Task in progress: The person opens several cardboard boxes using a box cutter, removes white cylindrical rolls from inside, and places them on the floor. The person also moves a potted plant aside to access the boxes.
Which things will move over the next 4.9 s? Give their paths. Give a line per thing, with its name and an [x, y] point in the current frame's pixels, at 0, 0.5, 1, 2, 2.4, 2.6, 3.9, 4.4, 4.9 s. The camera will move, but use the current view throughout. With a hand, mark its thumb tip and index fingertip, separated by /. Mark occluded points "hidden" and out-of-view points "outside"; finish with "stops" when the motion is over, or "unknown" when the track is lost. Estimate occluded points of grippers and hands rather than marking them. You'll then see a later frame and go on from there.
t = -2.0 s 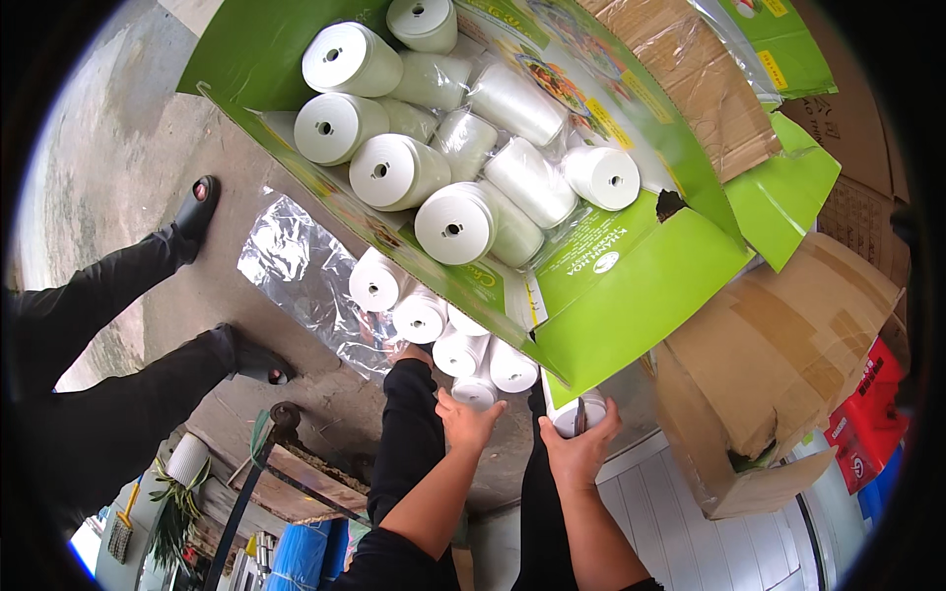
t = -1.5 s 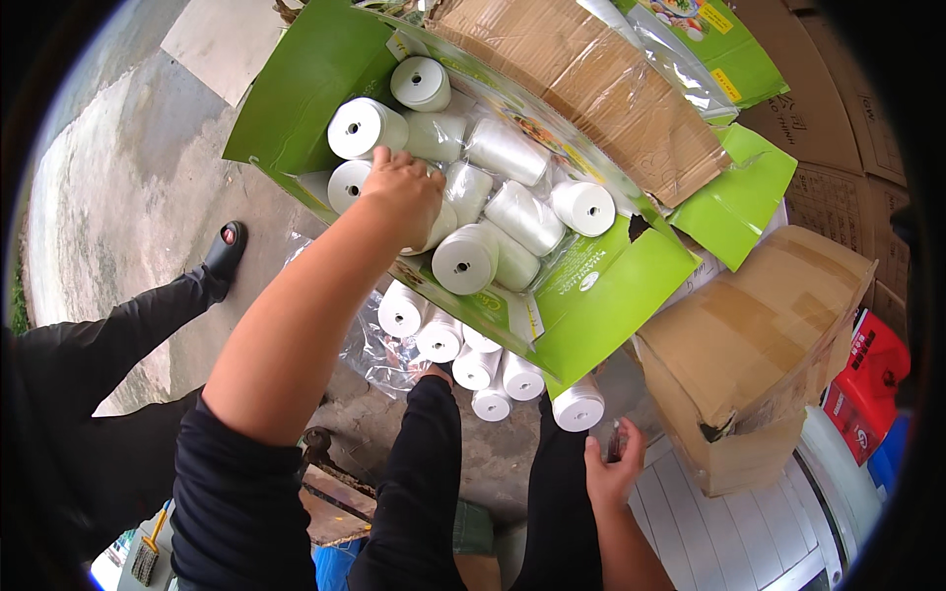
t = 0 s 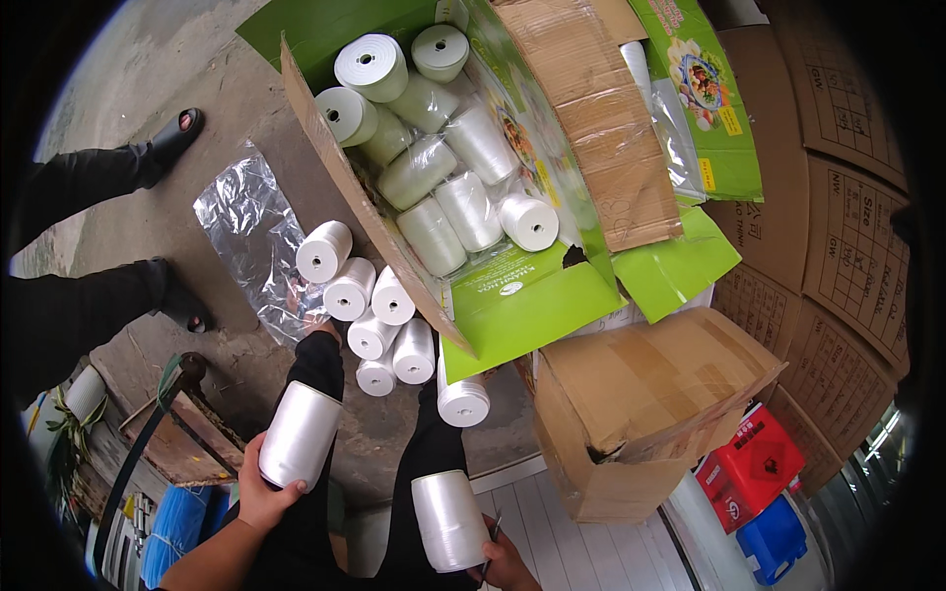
box cutter: [491, 544] [513, 539] [517, 539] [505, 547] [507, 534] [506, 534] [501, 537] [539, 468] [469, 184]
white cylindrical roll: [300, 436] [325, 433] [321, 433] [313, 432] [305, 424] [306, 425] [296, 421] [350, 325] hidden
white cylindrical roll: [449, 520] [482, 505] [491, 496] [483, 499] [482, 497] [481, 497] [475, 496] [513, 381] [478, 138]
left hand: [305, 485]/[270, 434] [330, 480]/[294, 433] unknown
right hand: [484, 545]/[469, 515] [508, 521]/[492, 510] [524, 514]/[500, 512] [519, 518]/[490, 518] [512, 516]/[488, 512] [515, 515]/[489, 512] [507, 518]/[487, 502] [558, 442]/[530, 390] [516, 121]/[485, 133]

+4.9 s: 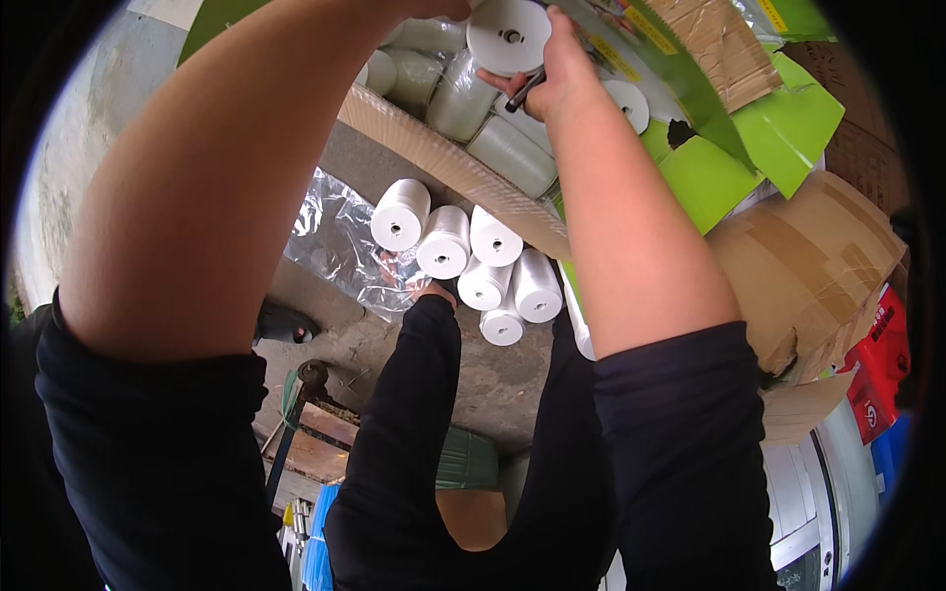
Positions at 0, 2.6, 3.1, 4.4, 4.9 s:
box cutter: [525, 90] [621, 326] hidden [656, 139] [638, 155]
white cylindrical roll: [510, 37] hidden hidden [581, 79] [581, 79]
white cylindrical roll: [581, 325] [581, 325] hidden [629, 204] [557, 153]
white cylindrical roll: [537, 285] [537, 285] [534, 284] [467, 61] [519, 174]
green cardboard box: [488, 111] [488, 111] [488, 111] [488, 111] [517, 117]
left hand: [449, 15]/outside [581, 44]/outside [517, 281]/[536, 301] [450, 118]/[448, 6] [504, 223]/[496, 129]
right hand: [543, 4]/[516, 32] [590, 331]/[609, 330] [576, 261]/[605, 267] [643, 205]/[654, 161] [631, 189]/[655, 152]

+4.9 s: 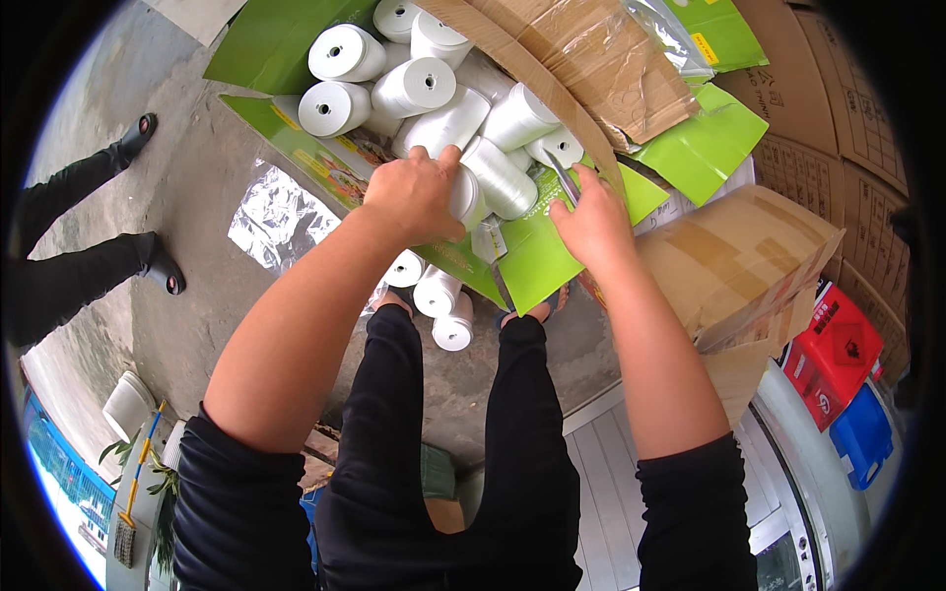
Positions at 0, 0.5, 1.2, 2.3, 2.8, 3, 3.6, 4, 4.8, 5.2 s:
box cutter: [563, 177] [594, 178] [456, 336] [561, 259] [648, 170] [601, 171] [505, 355] [481, 362] [540, 327] [600, 290]
white cylindrical roll: hidden hidden [365, 222] [333, 193] [379, 157] [372, 140] [378, 147] stops
white cylindrical roll: [404, 269] [404, 269] [404, 269] [404, 269] [404, 269] [404, 269] [404, 269] [399, 260] [347, 431] [373, 301]
white cylindrical roll: [438, 290] [438, 290] [434, 289] [510, 185] [591, 110] [518, 111] [479, 98] stops
white cylindrical roll: [454, 324] [454, 324] [454, 324] [454, 324] [454, 324] [454, 324] [454, 324] [468, 316] [511, 188] [522, 174]
green cardboard box: [466, 148] [436, 106] stops
left hand: [448, 234]/[445, 158] [423, 162]/[427, 117] [387, 218]/[340, 229] [324, 238]/[300, 214] [389, 145]/[342, 192] [405, 157]/[355, 183] [412, 331]/[408, 344] [410, 248]/[405, 266] [345, 456]/[343, 444] [397, 391]/[336, 319]
right hand: [556, 206]/[579, 174] [569, 191]/[578, 178] [442, 271]/[445, 300] [562, 169]/[536, 205] [621, 144]/[618, 129] [555, 142]/[570, 126] [481, 362]/[491, 351] [466, 309]/[472, 334] [546, 224]/[532, 143] [591, 309]/[591, 284]

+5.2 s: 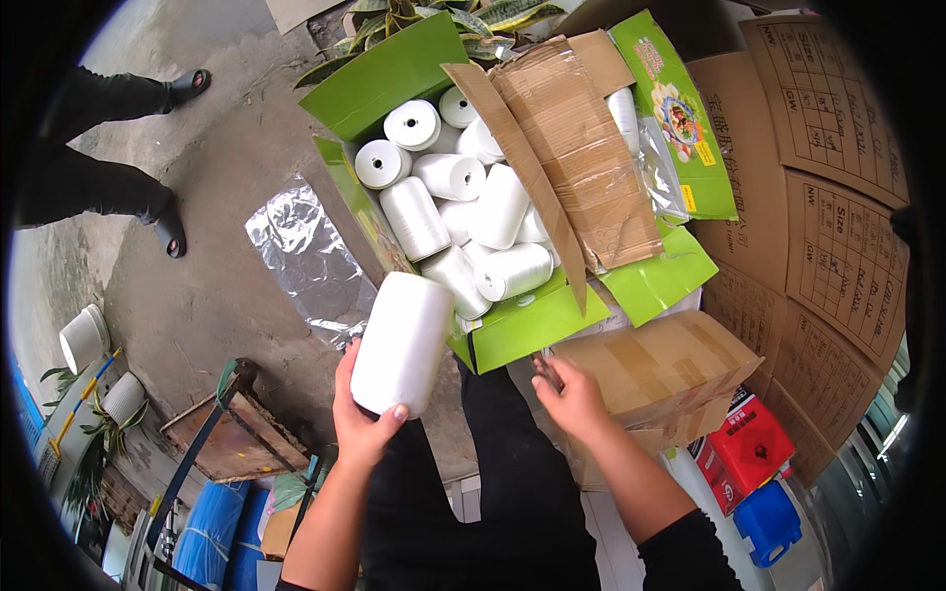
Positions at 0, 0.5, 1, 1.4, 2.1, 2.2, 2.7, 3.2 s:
box cutter: [547, 371] [544, 410] [537, 436] [518, 464] [524, 531] [524, 531] [505, 585] [280, 504]
white cylindrical roll: [402, 344] [457, 148] [457, 148] [457, 148] hidden hidden hidden hidden
left hand: [404, 407]/[359, 344] [468, 274]/[442, 238] [423, 476]/[414, 455] [269, 411]/[259, 394] [343, 368]/[336, 336] [354, 378]/[348, 350] [515, 590]/[503, 580] [295, 514]/[280, 513]
right hand: [537, 382]/[542, 365] [535, 417]/[539, 407] [528, 444]/[538, 441] [507, 476]/[510, 474] [510, 536]/[509, 531] [509, 535]/[507, 531] outside/[488, 586] [467, 540]/[469, 526]

